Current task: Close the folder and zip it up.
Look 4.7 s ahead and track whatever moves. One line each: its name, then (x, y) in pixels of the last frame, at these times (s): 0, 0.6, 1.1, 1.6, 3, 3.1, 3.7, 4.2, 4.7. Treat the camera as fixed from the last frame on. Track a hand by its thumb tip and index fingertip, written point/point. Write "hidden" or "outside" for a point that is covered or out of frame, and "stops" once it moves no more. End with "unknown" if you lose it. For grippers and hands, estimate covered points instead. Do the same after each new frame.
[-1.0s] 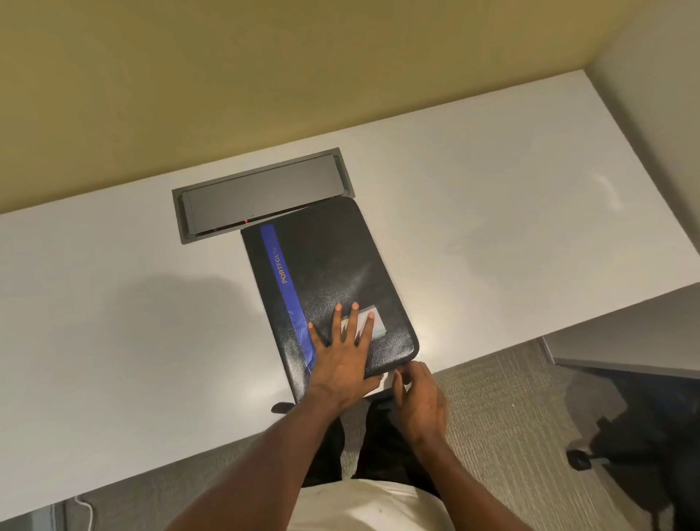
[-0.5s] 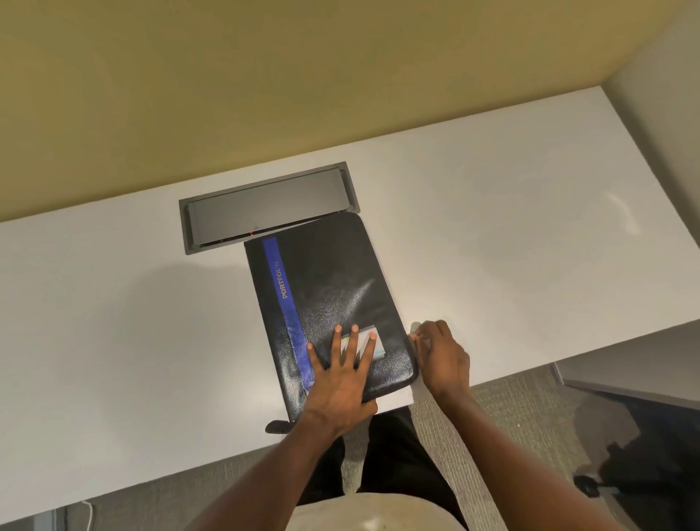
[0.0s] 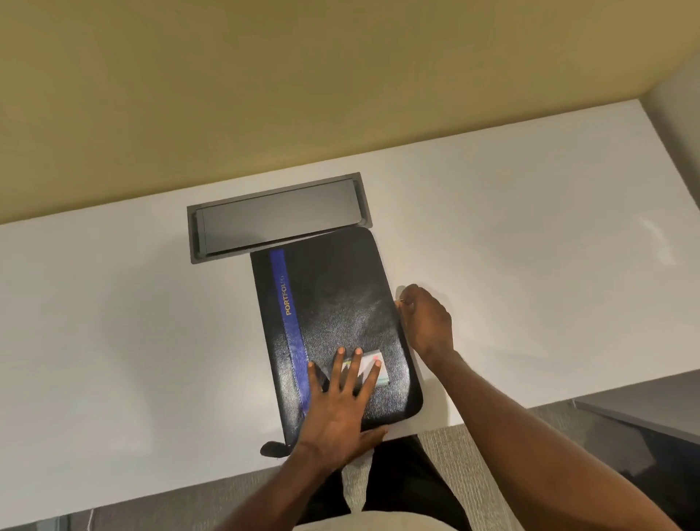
left hand: (387, 424)/(374, 362) (338, 247)/(321, 221) (333, 242)/(320, 230) (335, 246)/(326, 229) unknown
right hand: (404, 303)/(404, 309) (402, 305)/(405, 317) (398, 282)/(397, 286) (376, 225)/(376, 227) (288, 236)/(271, 236) (289, 233)/(273, 227) (332, 299)/(346, 258) (373, 352)/(399, 318) (378, 330)/(390, 317)

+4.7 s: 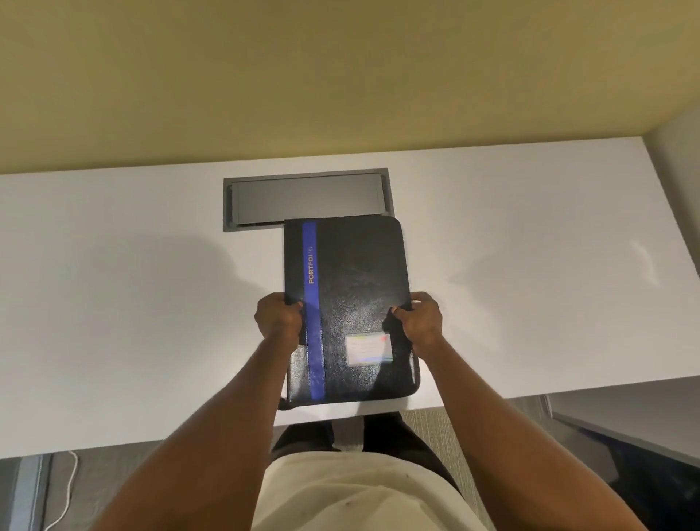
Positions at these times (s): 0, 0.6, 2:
black zippered portfolio folder with blue stripe: (349, 308) (313, 255) (307, 250)
left hand: (300, 305)/(296, 301) (262, 252)/(258, 250) (292, 300)/(278, 272)
right hand: (393, 311)/(404, 301) (358, 252)/(368, 243) (341, 304)/(356, 272)

